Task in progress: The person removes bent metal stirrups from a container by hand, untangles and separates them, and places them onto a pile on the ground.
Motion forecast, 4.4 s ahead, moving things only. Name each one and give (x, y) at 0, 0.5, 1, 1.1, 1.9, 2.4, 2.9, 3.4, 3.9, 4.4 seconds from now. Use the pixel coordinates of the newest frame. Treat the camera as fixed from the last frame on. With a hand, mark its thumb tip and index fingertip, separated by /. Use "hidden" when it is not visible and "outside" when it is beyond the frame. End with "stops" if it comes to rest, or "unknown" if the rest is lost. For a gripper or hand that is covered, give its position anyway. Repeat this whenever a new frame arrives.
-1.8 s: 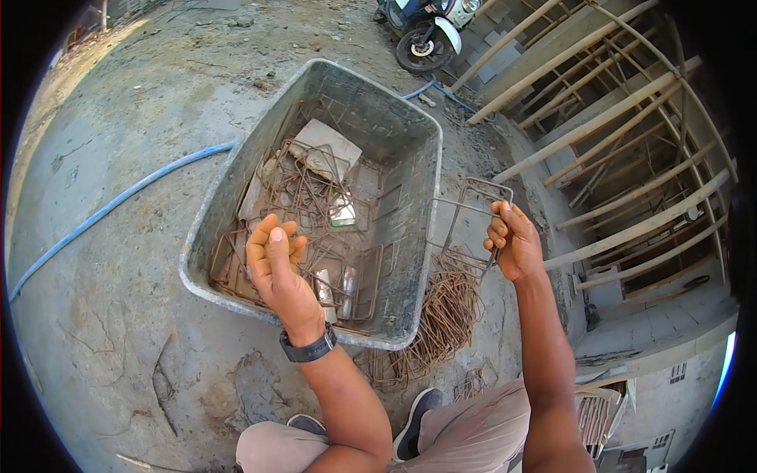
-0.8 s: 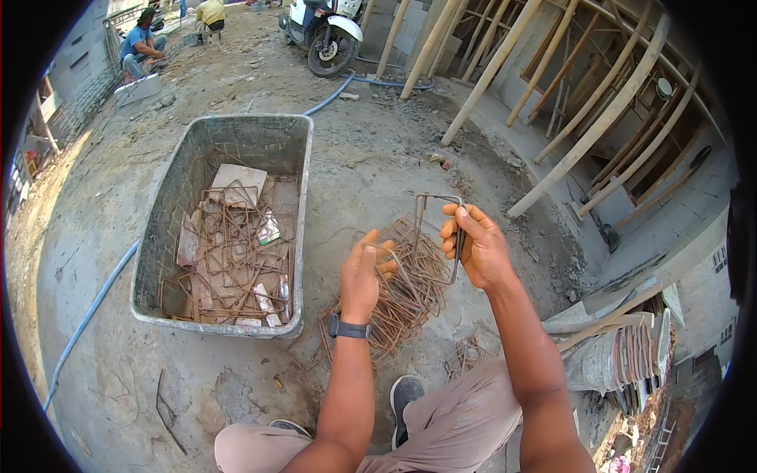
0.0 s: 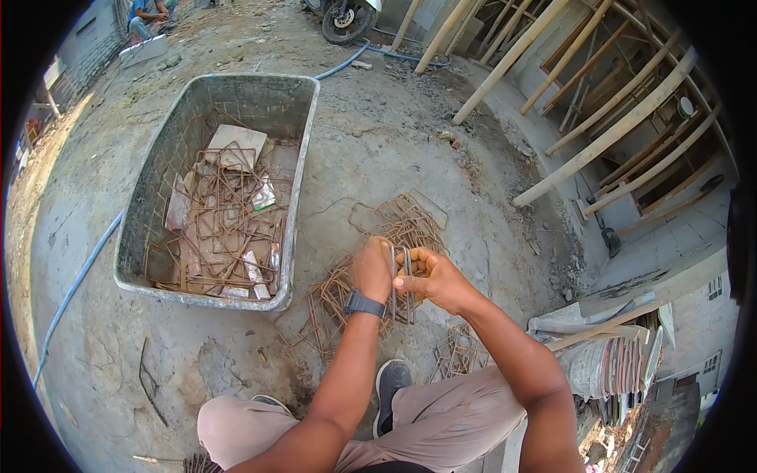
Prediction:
small bunch of square metal stirrups: (402, 279) (401, 276) (480, 325) (492, 343) hidden hidden hidden hidden hidden hidden
bunch of rusty rectangular stirrups: hidden hidden hidden hidden hidden hidden (224, 178) (220, 170) (210, 143) (364, 238)
left hand: (385, 244)/(384, 244) (383, 250)/(380, 241) (384, 251)/(380, 243) (381, 252)/(377, 246) (242, 218)/(232, 205) (201, 227)/(195, 226) (201, 226)/(198, 223) (192, 225)/(189, 225) (179, 227)/(183, 226) (325, 226)/(358, 216)
right hand: (394, 281)/(398, 262) (405, 268)/(405, 263) (482, 317)/(487, 318) (488, 334)/(498, 330) (351, 221)/(358, 212) (220, 197)/(228, 188) (222, 194)/(230, 187) (212, 187)/(220, 177) (216, 114)/(217, 115) (393, 203)/(381, 208)

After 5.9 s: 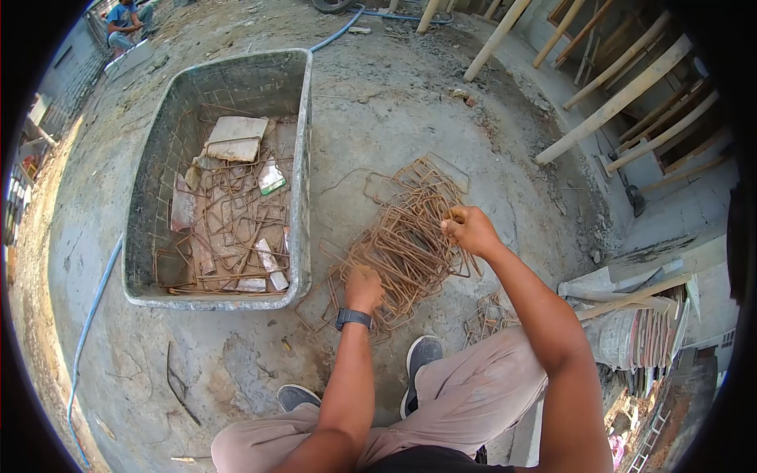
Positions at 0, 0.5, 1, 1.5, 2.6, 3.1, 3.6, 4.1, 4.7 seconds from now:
tangled bunch of rusty stirrups with wire: hidden hidden hidden hidden (213, 179) (203, 149) (267, 151) (502, 206) (524, 211)
square beige tile slab: (237, 137) (237, 137) (237, 137) (237, 137) (232, 143) (232, 162) (232, 181) stops
left hand: (370, 273)/(369, 272) (376, 269)/(367, 269) (348, 293)/(320, 302) (349, 263)/(309, 247) (284, 263)/(280, 259) (255, 235)/(255, 234) (246, 221)/(264, 199) (411, 213)/(417, 201) (448, 227)/(426, 203)
right hand: (443, 225)/(445, 226) (426, 245)/(420, 241) (415, 259)/(415, 251) (345, 176)/(345, 174) (225, 188)/(217, 161) (209, 139)/(211, 121) (286, 99)/(295, 68) (563, 190)/(555, 156) (572, 194)/(563, 174)

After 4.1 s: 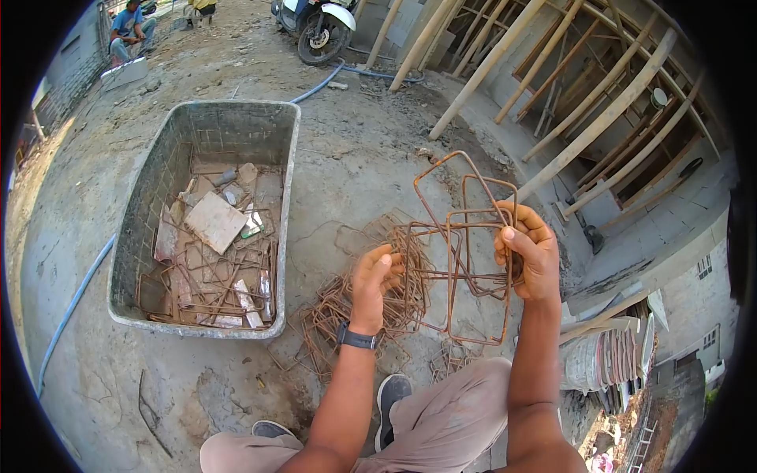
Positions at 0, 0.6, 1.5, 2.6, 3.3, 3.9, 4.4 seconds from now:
tangled bunch of rusty stirrups with wire: (459, 248) (478, 252) (438, 249) (430, 253) (398, 262) (384, 280) (400, 259)
left hand: (385, 257)/(388, 248) (414, 271)/(394, 252) (331, 245)/(344, 245) (399, 266)/(381, 252) (358, 269)/(357, 264) (314, 256)/(315, 249) (354, 266)/(353, 266)
right hand: (505, 231)/(499, 207) (517, 235)/(510, 220) (476, 221)/(467, 211) (459, 219)/(451, 213) (412, 220)/(408, 226) (391, 257)/(390, 255) (416, 222)/(415, 223)

